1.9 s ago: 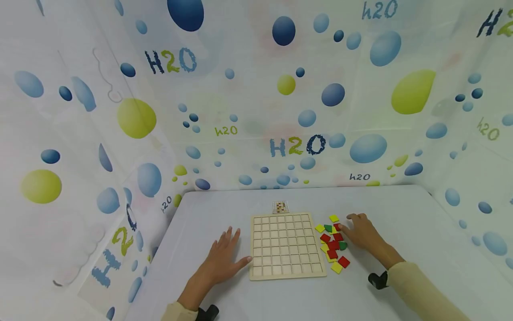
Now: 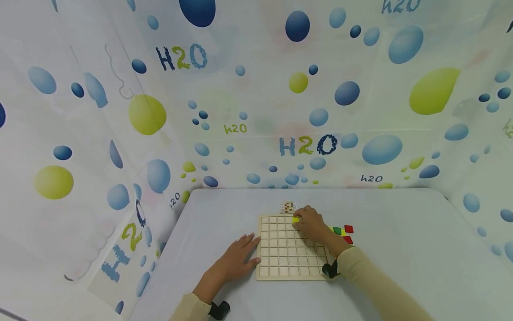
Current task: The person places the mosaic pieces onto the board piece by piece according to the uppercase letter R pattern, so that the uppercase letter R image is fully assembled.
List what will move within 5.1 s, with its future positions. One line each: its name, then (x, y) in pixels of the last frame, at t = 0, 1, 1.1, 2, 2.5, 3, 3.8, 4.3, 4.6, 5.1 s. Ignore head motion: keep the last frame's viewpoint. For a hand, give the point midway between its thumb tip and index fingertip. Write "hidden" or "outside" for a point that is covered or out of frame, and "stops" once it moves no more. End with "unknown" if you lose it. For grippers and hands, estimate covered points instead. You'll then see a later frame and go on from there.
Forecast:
yellow square tile: (296, 220) (281, 226) stops
red square tile: (349, 229) (349, 229) (349, 229) (349, 229) (348, 226) (341, 219) (303, 220) (292, 224) stops
right hand: (288, 220) (276, 228) (278, 227) (342, 228) (339, 228) (333, 222) (295, 221) (284, 225) stops

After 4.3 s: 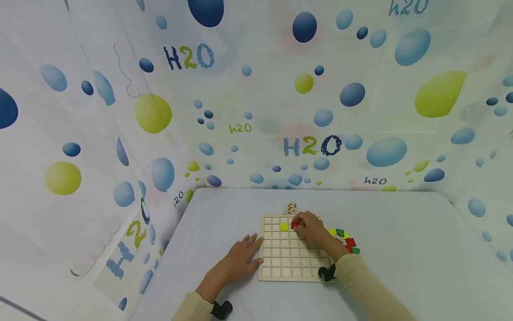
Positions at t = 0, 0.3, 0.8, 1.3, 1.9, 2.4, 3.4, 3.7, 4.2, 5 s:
yellow square tile: (332, 232) (332, 232) (332, 232) (333, 230) (335, 229) (330, 225) (322, 219) (311, 220) (301, 226) (300, 227)
right hand: (287, 225) (286, 227) (286, 229) (311, 221) (328, 230) (321, 225) (314, 219) (303, 221) (293, 226) (293, 228)

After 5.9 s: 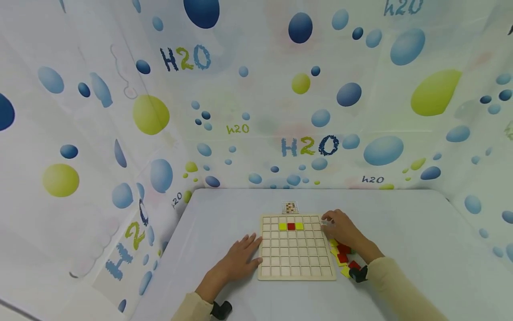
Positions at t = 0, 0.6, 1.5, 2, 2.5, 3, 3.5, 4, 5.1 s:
green quarter-circle tile: (344, 228) (348, 226) (354, 220) (345, 219) (335, 217) (318, 221) (309, 225) stops
right hand: (315, 224) (339, 228) (346, 222) (337, 221) (327, 218) (309, 222) (301, 225) (300, 228) (334, 236)

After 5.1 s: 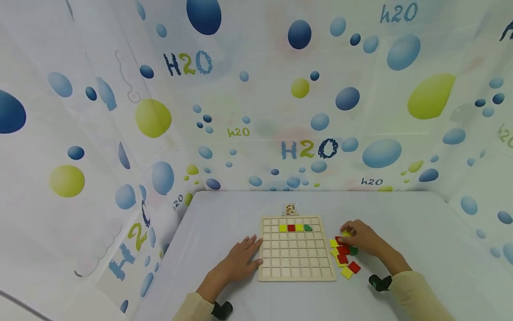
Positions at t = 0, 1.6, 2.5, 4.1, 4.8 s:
red square tile: (340, 240) (334, 231) (300, 227) (283, 235) (283, 236)
right hand: (334, 238) (327, 232) (293, 228) (275, 237) (299, 237)

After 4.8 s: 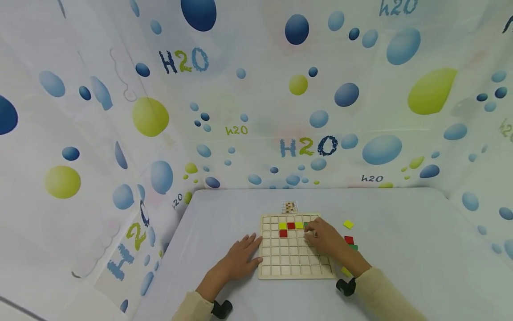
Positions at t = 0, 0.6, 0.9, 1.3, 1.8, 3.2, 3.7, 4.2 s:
red square tile: (350, 240) (345, 235) (342, 232) (341, 231) (332, 228) (309, 233) stops
right hand: (299, 235) (340, 238) (333, 233) (333, 233) (323, 229) (302, 231) (304, 233) (338, 223)

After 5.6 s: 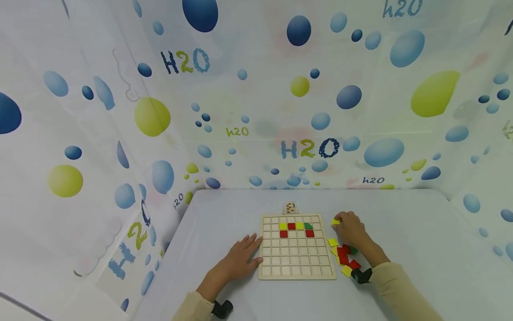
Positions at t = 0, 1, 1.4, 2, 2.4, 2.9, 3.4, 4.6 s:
yellow square tile: (335, 222) (288, 240) (285, 242) stops
red square tile: (346, 249) (346, 249) (346, 249) (346, 249) (346, 247) (347, 245) (351, 235) (317, 227)
right hand: (328, 224) (279, 241) (277, 245) (294, 242) (330, 243) (338, 240) (342, 237) (308, 228)

